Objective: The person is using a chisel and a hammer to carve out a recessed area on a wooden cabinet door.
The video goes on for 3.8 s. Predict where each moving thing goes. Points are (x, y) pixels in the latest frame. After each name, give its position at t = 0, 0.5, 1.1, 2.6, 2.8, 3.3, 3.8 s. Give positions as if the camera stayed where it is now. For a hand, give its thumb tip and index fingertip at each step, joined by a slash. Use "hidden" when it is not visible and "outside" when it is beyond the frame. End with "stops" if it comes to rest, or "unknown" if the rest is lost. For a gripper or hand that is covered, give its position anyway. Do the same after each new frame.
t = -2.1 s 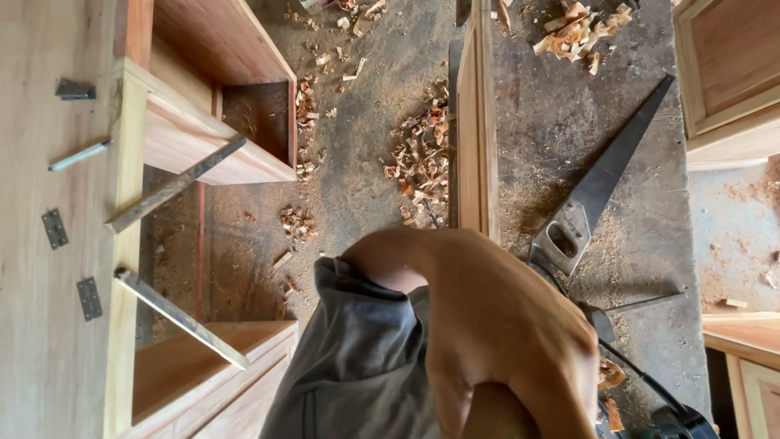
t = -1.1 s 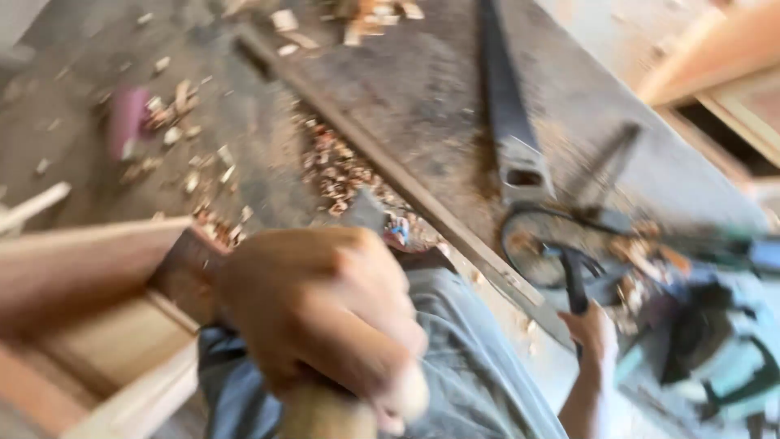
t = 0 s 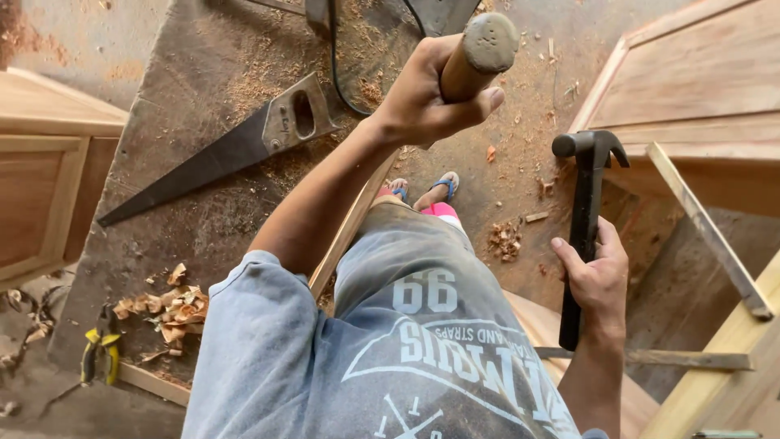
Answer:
wooden-handled chisel: (463, 76) (462, 97) (489, 165) (441, 156) hidden hidden hidden
black claw hammer: (585, 219) (595, 250) (601, 280) (569, 259) (569, 266) (512, 209) (488, 214)
left hand: (494, 98)/(486, 87) (488, 119)/(480, 108) (489, 195)/(503, 170) (460, 189)/(463, 169) (482, 211)/(515, 167) (444, 177)/(442, 154) (427, 179)/(432, 151)
right hand: (557, 240)/(576, 219) (558, 277)/(587, 253) (550, 313)/(610, 276) (565, 326)/(670, 283) (565, 330)/(663, 297) (520, 291)/(570, 214) (503, 302)/(524, 222)

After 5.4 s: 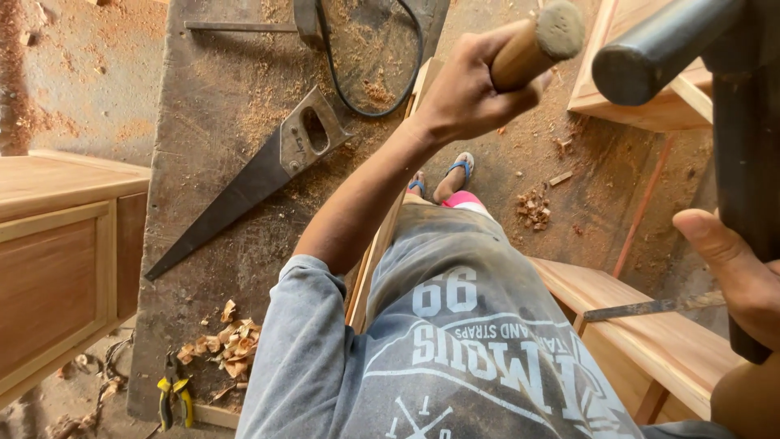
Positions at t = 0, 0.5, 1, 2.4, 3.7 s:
wooden-handled chisel: (517, 63) (496, 43) (488, 48) (479, 53) (494, 55)
black claw hammer: (739, 140) (746, 166) (753, 193) (720, 110) (659, 84)
left hand: (539, 79)/(545, 57) (531, 65)/(515, 55) (527, 62)/(513, 46) (520, 59)/(498, 58) (539, 64)/(526, 49)

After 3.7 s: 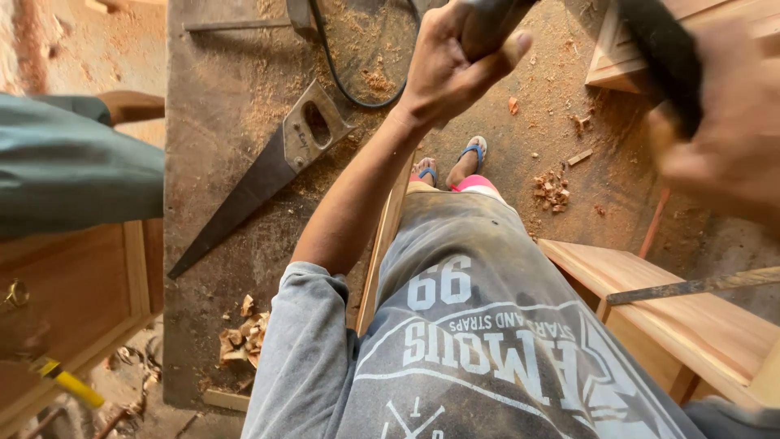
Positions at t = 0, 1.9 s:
left hand: (525, 44)/(512, 29) (513, 28)/(489, 31)
right hand: (680, 109)/(703, 33) (697, 98)/(710, 53)

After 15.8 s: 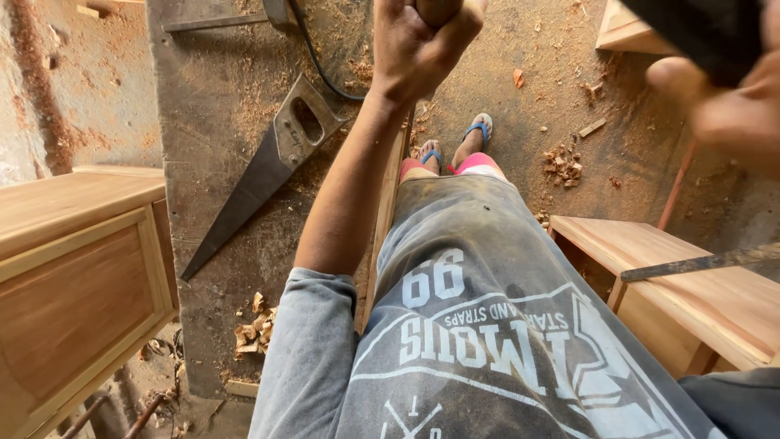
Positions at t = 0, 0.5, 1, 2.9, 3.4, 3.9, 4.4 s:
wooden-handled chisel: (435, 15) (432, 7) (437, 6) (439, 11) (435, 11) (426, 39) (377, 86)
black claw hammer: hidden hidden (637, 40) hidden hidden (554, 35) (572, 124)
left hand: (479, 6)/(454, 16) outside/(446, 22) outside/(455, 19) (483, 1)/(454, 30) (478, 1)/(440, 31) (465, 39)/(434, 52) (400, 97)/(379, 96)

